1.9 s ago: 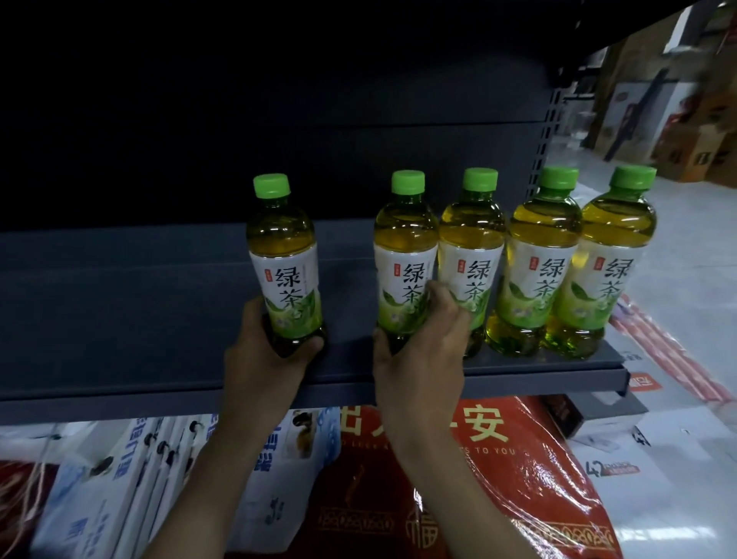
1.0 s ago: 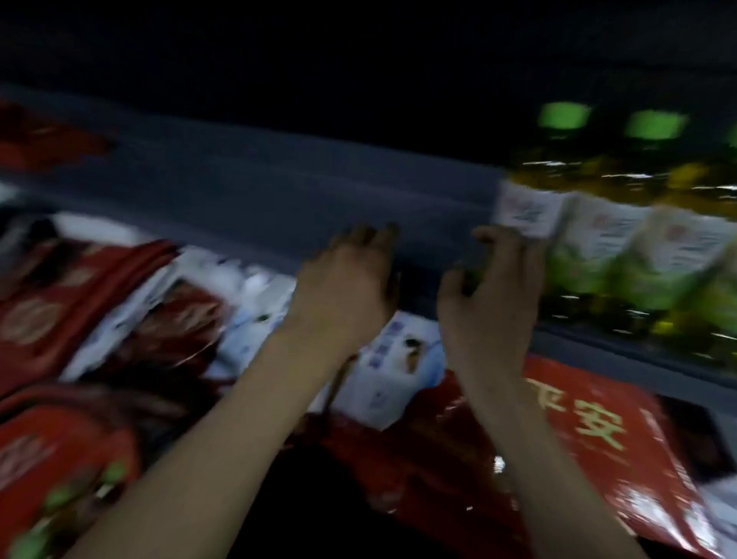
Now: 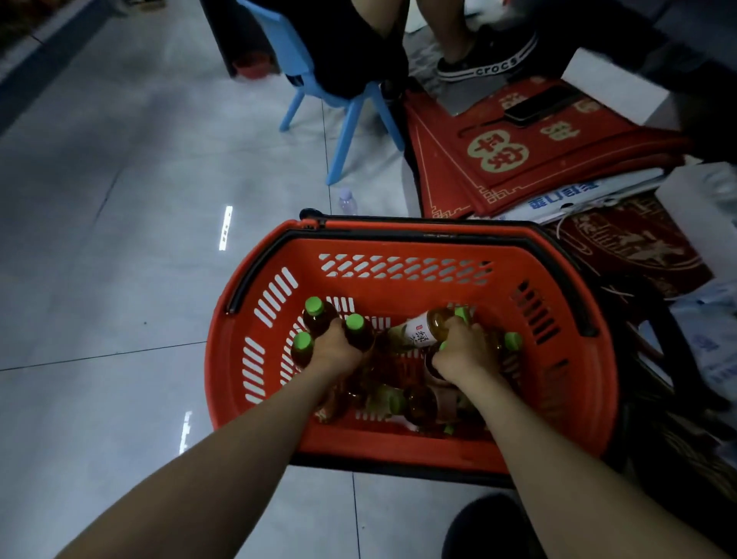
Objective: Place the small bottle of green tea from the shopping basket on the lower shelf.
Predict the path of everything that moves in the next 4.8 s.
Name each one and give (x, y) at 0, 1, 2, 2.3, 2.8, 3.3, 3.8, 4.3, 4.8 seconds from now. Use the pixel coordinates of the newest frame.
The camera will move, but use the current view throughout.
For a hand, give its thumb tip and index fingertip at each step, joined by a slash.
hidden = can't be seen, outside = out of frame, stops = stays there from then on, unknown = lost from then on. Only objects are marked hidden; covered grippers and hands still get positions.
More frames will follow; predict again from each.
green tea bottle: (357, 346) (406, 352) (422, 362) (513, 320) hidden hidden hidden hidden hidden
green tea bottle: (443, 369) (452, 330) (472, 358) (598, 316) hidden hidden hidden hidden hidden
left hand: (371, 350)/(351, 327) (408, 329)/(416, 333) (428, 378)/(432, 351) (528, 355)/(512, 295) unknown
right hand: (441, 356)/(445, 326) (442, 288)/(435, 307) (450, 388)/(470, 324) (539, 346)/(595, 257) unknown

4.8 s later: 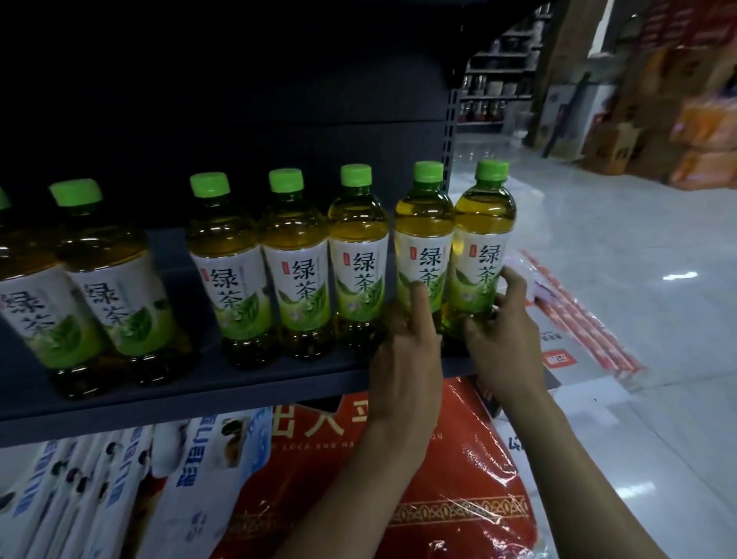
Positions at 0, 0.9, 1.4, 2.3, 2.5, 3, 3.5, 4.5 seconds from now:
green tea bottle: (230, 277) (230, 277) (230, 277) (233, 261) (236, 258) (231, 253) stops
green tea bottle: (297, 267) (298, 264) (308, 252) stops
green tea bottle: (358, 259) (359, 256) (365, 245) (363, 254) stops
green tea bottle: (40, 305) (40, 305) (40, 305) (30, 284) (55, 277) (94, 265) (89, 271) (89, 271)
green tea bottle: (119, 288) (119, 288) (119, 288) (116, 278) (137, 270) (164, 260) (162, 266) (162, 266)
left hand: (440, 334)/(415, 275) (301, 332)/(267, 287) (319, 321)/(281, 275) (166, 360)/(90, 312) (178, 352)/(118, 305) (202, 336)/(143, 291) (80, 403)/(68, 353) unknown
right hand: (465, 321)/(495, 265) (345, 319)/(378, 273) (358, 302)/(389, 266) (228, 322)/(275, 270) (224, 321)/(276, 271) (218, 321)/(265, 282) (133, 371)/(151, 317) unknown

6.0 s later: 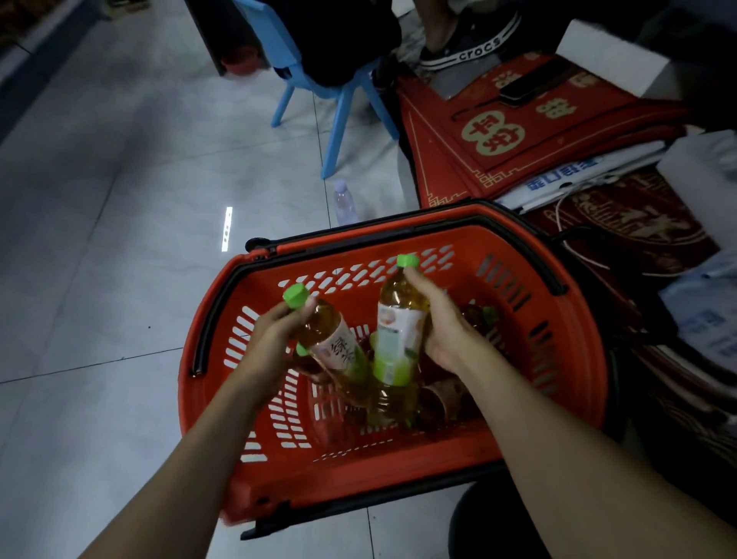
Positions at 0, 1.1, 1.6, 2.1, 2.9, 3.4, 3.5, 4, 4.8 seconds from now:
green tea bottle: (334, 343) (473, 303) hidden hidden hidden hidden hidden hidden hidden
green tea bottle: (400, 337) (558, 268) hidden hidden hidden hidden hidden hidden hidden
left hand: (315, 301)/(322, 305) (455, 256)/(471, 244) unknown
right hand: (397, 270)/(387, 290) (529, 312)/(575, 197) unknown

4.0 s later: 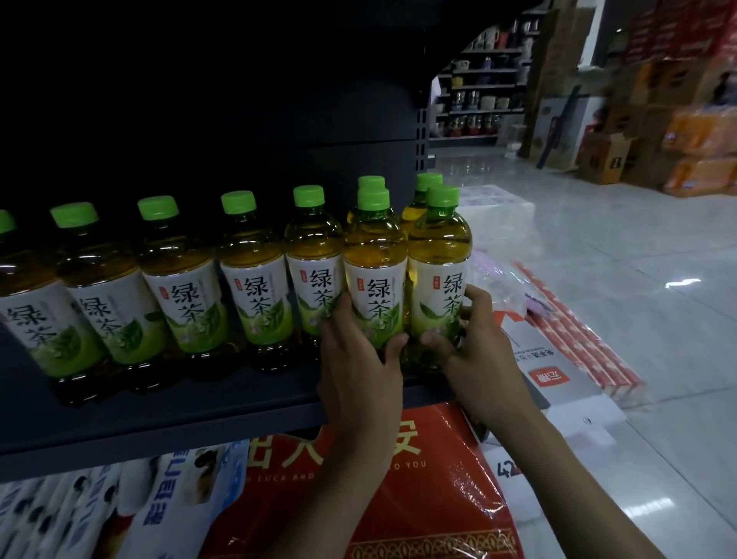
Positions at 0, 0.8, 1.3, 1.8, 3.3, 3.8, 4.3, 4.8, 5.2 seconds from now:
green tea bottle: hidden hidden hidden hidden hidden (116, 315) (237, 320) (241, 310) (243, 293)
green tea bottle: hidden hidden hidden hidden hidden (216, 330) (317, 312) (317, 304) (310, 286)
right hand: (423, 335)/(448, 285) outside unknown

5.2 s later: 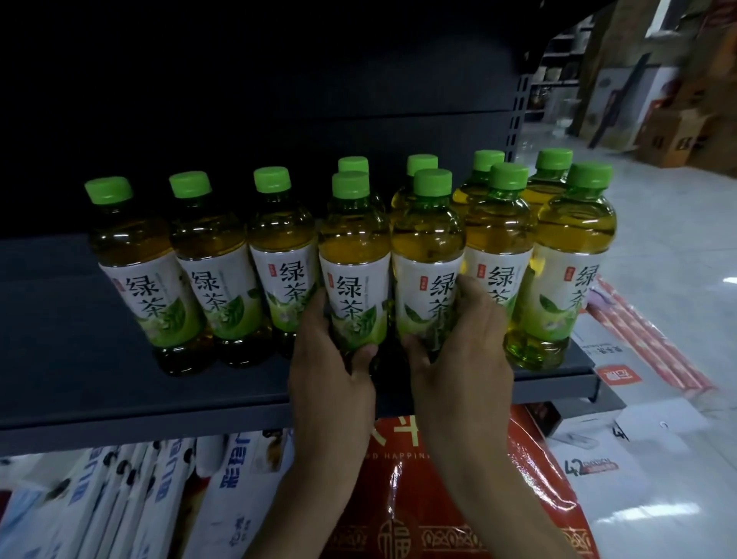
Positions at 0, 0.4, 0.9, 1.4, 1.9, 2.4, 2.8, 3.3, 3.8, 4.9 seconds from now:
green tea bottle: outside outside outside outside outside outside outside outside hidden (126, 355)
green tea bottle: outside outside outside outside outside outside outside outside hidden (238, 314)
left hand: (373, 346)/(333, 281) (372, 342)/(328, 285) (323, 340)/(309, 296) unknown
right hand: (404, 338)/(456, 273) (411, 345)/(454, 278) (378, 346)/(397, 290) unknown

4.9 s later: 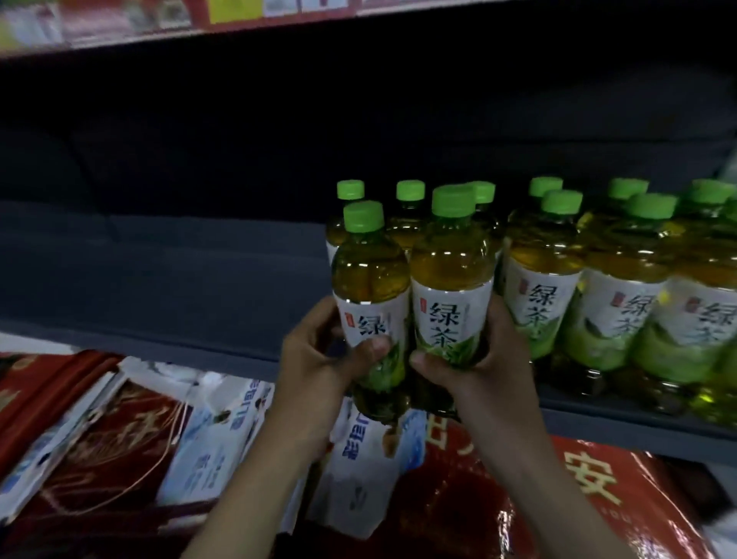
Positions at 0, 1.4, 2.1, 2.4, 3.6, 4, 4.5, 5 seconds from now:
green tea bottle: (373, 313) (398, 284) (393, 282) (390, 281) hidden hidden hidden hidden
left hand: (393, 342)/(378, 297) (412, 353)/(377, 282) unknown

